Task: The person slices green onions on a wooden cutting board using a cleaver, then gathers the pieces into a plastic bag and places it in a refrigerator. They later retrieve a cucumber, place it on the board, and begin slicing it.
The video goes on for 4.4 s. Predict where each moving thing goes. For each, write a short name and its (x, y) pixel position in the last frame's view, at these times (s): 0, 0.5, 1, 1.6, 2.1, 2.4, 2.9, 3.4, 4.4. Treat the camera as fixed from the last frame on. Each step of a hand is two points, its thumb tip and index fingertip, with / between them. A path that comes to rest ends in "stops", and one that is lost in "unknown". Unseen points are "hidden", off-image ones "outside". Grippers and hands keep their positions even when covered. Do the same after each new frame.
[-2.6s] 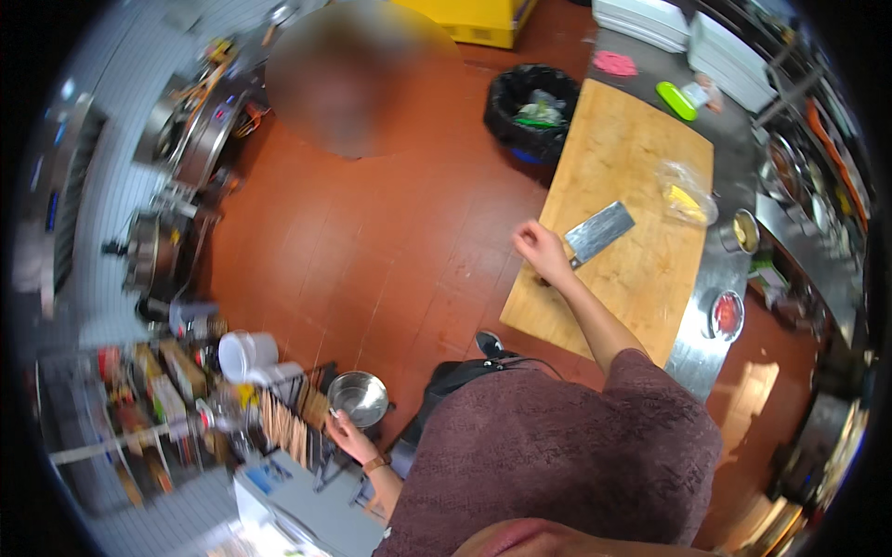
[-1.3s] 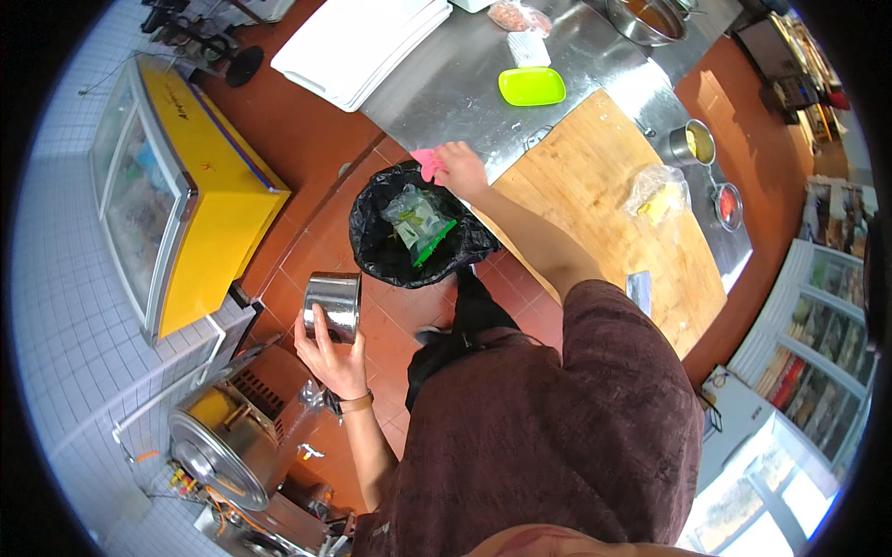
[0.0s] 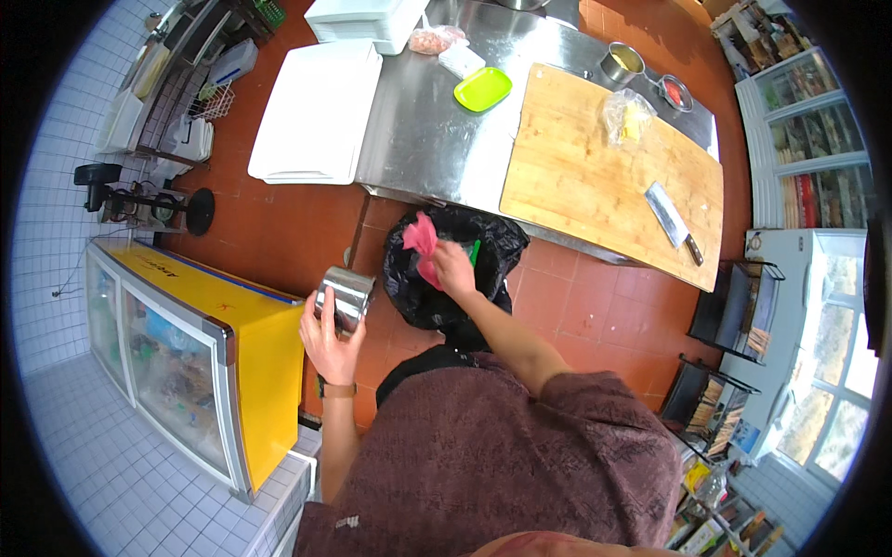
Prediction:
small stainless steel bowl: (344, 298) (369, 285) (404, 278) (359, 255) (337, 211) (331, 213) (376, 218) (387, 238) (547, 202)
pink cloth: (422, 245) (414, 210) (376, 235) (399, 212) (377, 174) (400, 230) (404, 192) (386, 212) (446, 160)
left hand: (362, 309)/(337, 276) (348, 276)/(343, 265) (376, 258)/(371, 236) (374, 253)/(310, 221) (328, 212)/(272, 175) (313, 212)/(282, 199) (355, 220)/(334, 200) (373, 238)/(350, 203) (512, 205)/(508, 203)
right hand: (438, 259)/(441, 256) (425, 223)/(415, 219) (372, 258)/(355, 240) (387, 209)/(384, 199) (373, 176)/(367, 176) (405, 210)/(391, 213) (365, 247)/(357, 235) (378, 245)/(378, 226) (625, 252)/(616, 252)

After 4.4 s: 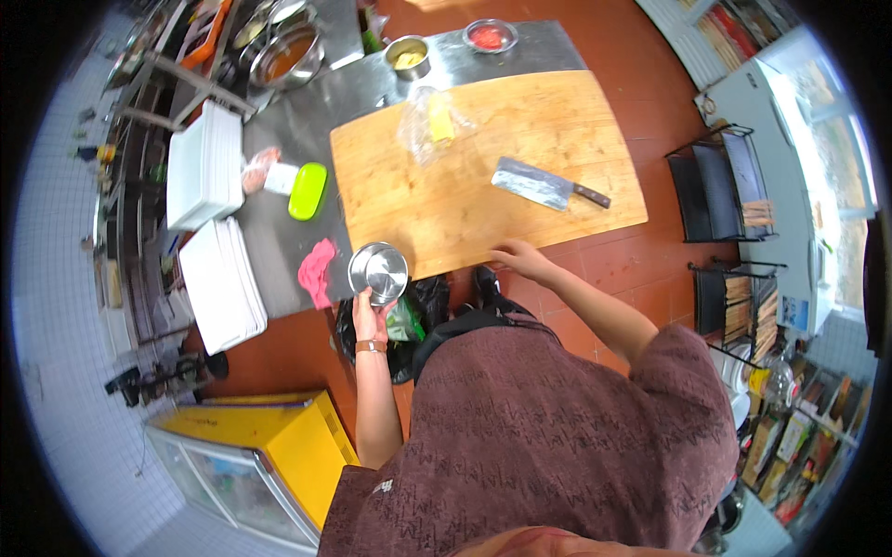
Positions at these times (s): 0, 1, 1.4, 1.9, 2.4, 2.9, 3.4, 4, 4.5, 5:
small stainless steel bowl: (378, 273) (397, 156) stops
glass refrigerator door: (732, 31) (732, 31) (732, 31) (732, 31) (732, 31) (763, 28) (754, 10) (767, 28) (767, 28) (752, 11)
left hand: (365, 286)/(368, 281) (547, 185)/(528, 200) (622, 162)/(613, 172) (604, 39)/(601, 46) outside/(616, 2) outside outside (725, 0)/(722, 1) outside outside
right hand: (491, 253)/(491, 254) (696, 312)/(694, 314) (733, 171)/(731, 169) (704, 126)/(701, 130) (712, 10)/(711, 14) outside outside outside/(713, 8) (716, 2)/(715, 10) outside

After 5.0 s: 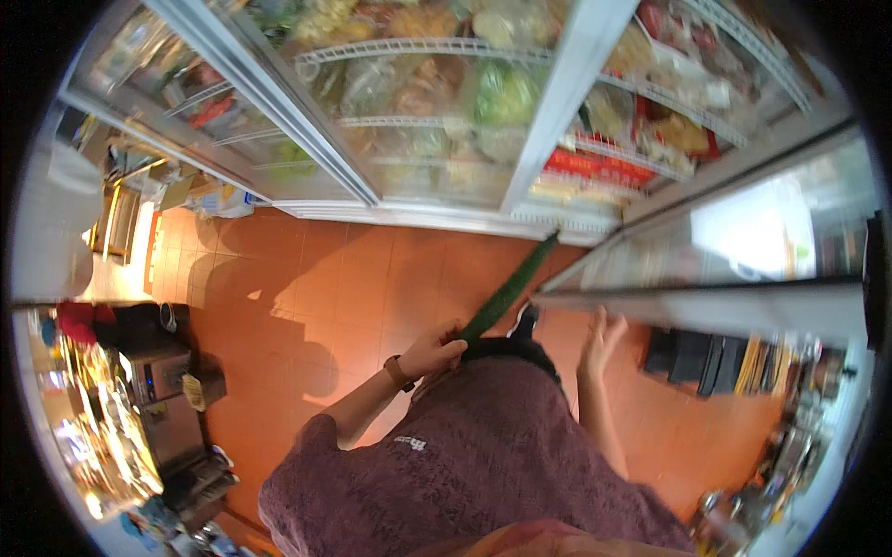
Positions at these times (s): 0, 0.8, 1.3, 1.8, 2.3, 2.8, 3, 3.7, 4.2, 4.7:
glass refrigerator door: (725, 251) (711, 413) stops
long green cucumber: (505, 294) (658, 446) (653, 520) (697, 516) (730, 518) (733, 541) outside outside outside outside
left hand: (464, 342)/(467, 342) (665, 446)/(661, 434) (675, 487)/(680, 483) (722, 486)/(723, 482) (746, 507)/(747, 502) (741, 532)/(741, 528) outside/(722, 555) outside outside outside
right hand: (600, 315)/(605, 311) (643, 443)/(656, 439) (655, 508)/(663, 510) (703, 505)/(701, 508) (733, 514)/(728, 514) (739, 538)/(735, 536) outside outside (674, 554)/(671, 552) outside

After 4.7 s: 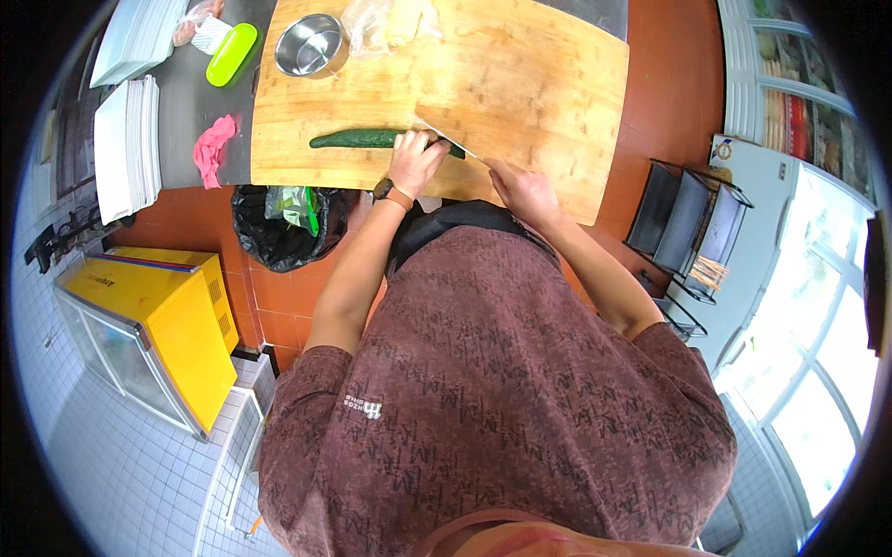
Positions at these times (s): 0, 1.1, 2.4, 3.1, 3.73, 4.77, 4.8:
cleaver with wooden handle: (454, 141) (452, 142) (444, 137) (438, 136) (435, 140) (431, 137) (428, 137)
left hand: (445, 152)/(448, 144) (444, 150)/(445, 144) (440, 151)/(440, 145) (432, 149)/(432, 144) stops
right hand: (493, 175)/(491, 164) (485, 175)/(491, 173) (479, 174)/(487, 174) (474, 175)/(484, 175) (467, 176)/(478, 176) stops

